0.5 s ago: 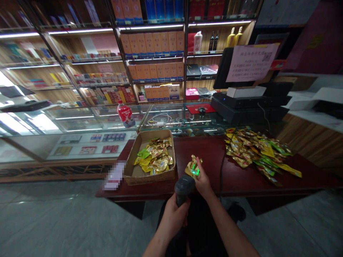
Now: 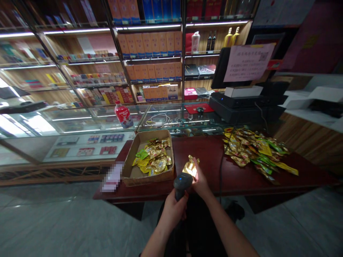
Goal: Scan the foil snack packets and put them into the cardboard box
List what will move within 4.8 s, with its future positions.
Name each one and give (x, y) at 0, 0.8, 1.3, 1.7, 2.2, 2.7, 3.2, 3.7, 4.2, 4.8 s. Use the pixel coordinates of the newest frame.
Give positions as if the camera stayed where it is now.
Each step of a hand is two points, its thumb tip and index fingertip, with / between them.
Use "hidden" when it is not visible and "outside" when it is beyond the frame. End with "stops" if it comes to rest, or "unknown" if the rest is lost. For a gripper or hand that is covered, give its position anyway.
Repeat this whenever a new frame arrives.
black handheld barcode scanner: (182, 183) (181, 185) (180, 188) (180, 188) (180, 186) (179, 186) (172, 194) (173, 198) (177, 196) (182, 195)
gold foil snack packet: hidden (192, 167) (189, 167) (187, 168) (187, 170) (186, 172) (186, 156) hidden hidden hidden
left hand: (190, 193)/(186, 195) (190, 195)/(184, 198) (188, 199)/(184, 199) (186, 200)/(182, 199) (186, 196)/(182, 199) (184, 197)/(180, 197) (178, 206)/(176, 205) (177, 214)/(175, 209) (186, 210)/(182, 210) (190, 209)/(185, 209)

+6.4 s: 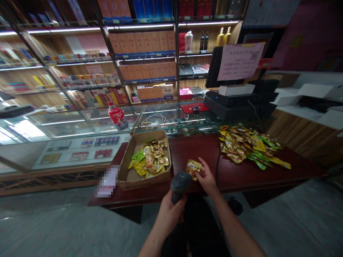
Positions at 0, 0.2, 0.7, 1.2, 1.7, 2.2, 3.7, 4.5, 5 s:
black handheld barcode scanner: (181, 184) (178, 182) (173, 187) (177, 188) (175, 191) (174, 188) (173, 187) (173, 190) (179, 190)
gold foil snack packet: hidden hidden hidden hidden hidden hidden (239, 144) (191, 165) (192, 165)
left hand: (187, 195)/(183, 197) (186, 194)/(182, 196) (182, 198)/(178, 199) (186, 201)/(182, 204) (186, 203)/(180, 205) (184, 198)/(181, 200) (181, 199)/(179, 203) (181, 201)/(178, 205) (189, 203)/(183, 204)
right hand: (194, 172)/(198, 158) (195, 171)/(199, 158) (183, 146)/(183, 139) (242, 153)/(240, 147) (197, 179)/(191, 170) (196, 172)/(200, 159) (233, 145)/(240, 141) (195, 170)/(191, 165) (194, 169)/(195, 162)

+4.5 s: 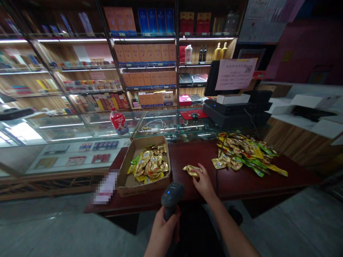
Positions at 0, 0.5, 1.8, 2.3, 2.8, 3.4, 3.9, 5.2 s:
black handheld barcode scanner: (173, 196) (178, 196) (177, 194) (171, 195) (174, 196) (178, 195) (180, 197) (196, 203)
gold foil snack packet: (191, 171) (191, 171) (190, 172) (158, 150) hidden hidden hidden hidden
gold foil snack packet: (219, 163) (219, 163) (219, 163) (219, 163) (218, 164) (198, 172) (194, 176) (190, 177)
left hand: (180, 208)/(177, 211) (188, 209)/(183, 210) (185, 202)/(182, 209) (179, 206)/(176, 211) (182, 206)/(179, 211) (186, 208)/(181, 210) (190, 210)/(185, 214) (209, 219)/(202, 217)
right hand: (195, 176)/(191, 171) (193, 175)/(195, 168) (194, 177)/(193, 168) (167, 151)/(168, 141) (223, 164)/(221, 157) (198, 171)/(199, 167) (192, 177)/(194, 171) (189, 180)/(191, 171)

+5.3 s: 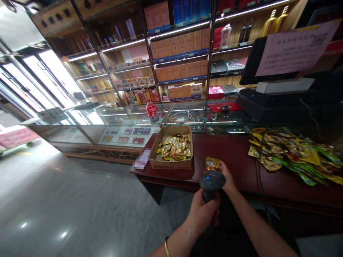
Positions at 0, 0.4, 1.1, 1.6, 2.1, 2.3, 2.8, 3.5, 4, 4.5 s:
black handheld barcode scanner: (212, 183) (202, 184) (200, 175) (206, 177) (202, 176) (205, 172) (204, 170) (198, 171) (205, 173) (205, 174)
gold foil snack packet: (271, 164) (271, 164) (266, 161) (259, 167) (272, 169) (223, 161) (223, 161) hidden hidden hidden
green foil snack packet: hidden hidden hidden (276, 158) (276, 158) (276, 158) (276, 158) (276, 158) (264, 164) (261, 163)
left hand: (225, 198)/(219, 197) (212, 198)/(207, 196) (210, 185)/(206, 190) (215, 188)/(210, 191) (211, 187)/(207, 188) (214, 185)/(208, 186) (214, 181)/(209, 184) (207, 181)/(203, 183) (214, 184)/(209, 187) (214, 186)/(209, 188)
right hand: (211, 167)/(214, 161) (215, 162)/(219, 160) (259, 161)/(261, 156) (260, 171)/(267, 168) (259, 168)/(270, 167) (222, 164)/(226, 158) (221, 165)/(225, 160) (224, 143)/(229, 137) (259, 170)/(261, 164) (260, 166)/(262, 159)

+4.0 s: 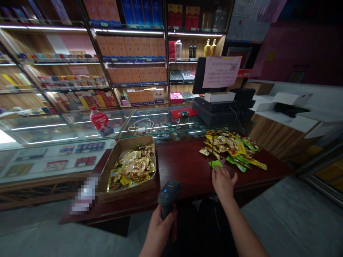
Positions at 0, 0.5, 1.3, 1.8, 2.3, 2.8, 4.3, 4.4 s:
black handheld barcode scanner: (169, 195) (169, 196) (167, 197) (163, 198) (160, 197) (167, 197) (170, 192) (169, 192)
green foil snack packet: (217, 165) (214, 165) (184, 167) (181, 163) (128, 156) stops
gold foil snack packet: (205, 151) (205, 151) (205, 151) (205, 151) (205, 151) (188, 161) (182, 167) (182, 167)
left hand: (178, 207)/(175, 209) (179, 209)/(175, 212) (175, 208)/(171, 211) (173, 209)/(169, 211) (169, 208)/(166, 211) (176, 208)/(172, 212) (179, 204)/(176, 208) (179, 204)/(175, 208)
right hand: (214, 170)/(215, 164) (214, 168)/(215, 160) (185, 177)/(186, 163) (178, 170)/(182, 156) (181, 151)/(184, 142) (185, 168)/(183, 162) (185, 172)/(184, 163) (185, 173)/(184, 163)

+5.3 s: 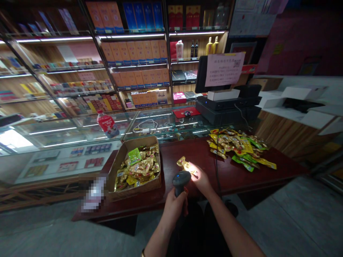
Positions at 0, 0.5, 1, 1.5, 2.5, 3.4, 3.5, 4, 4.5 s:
black handheld barcode scanner: (181, 181) (180, 181) (165, 189) (167, 192) (171, 194) (171, 189) (170, 189) (166, 192) (172, 192)
gold foil snack packet: (186, 166) (186, 165) (149, 145) hidden hidden hidden hidden hidden hidden
gold foil snack packet: hidden hidden hidden (210, 145) (188, 168) (190, 169) (189, 168) (139, 147) hidden
left hand: (188, 191)/(187, 192) (187, 188)/(185, 195) (173, 197)/(172, 203) (174, 199)/(173, 205) (179, 205)/(177, 205) (180, 198)/(177, 201) (178, 199)/(176, 203) (174, 202)/(172, 206) (179, 201)/(177, 206)
right hand: (190, 174)/(188, 163) (190, 173)/(189, 163) (150, 150)/(153, 139) (198, 147)/(204, 140) (192, 170)/(191, 165) (192, 174)/(191, 166) (192, 174)/(191, 167) (150, 145)/(153, 139) (201, 157)/(210, 150)

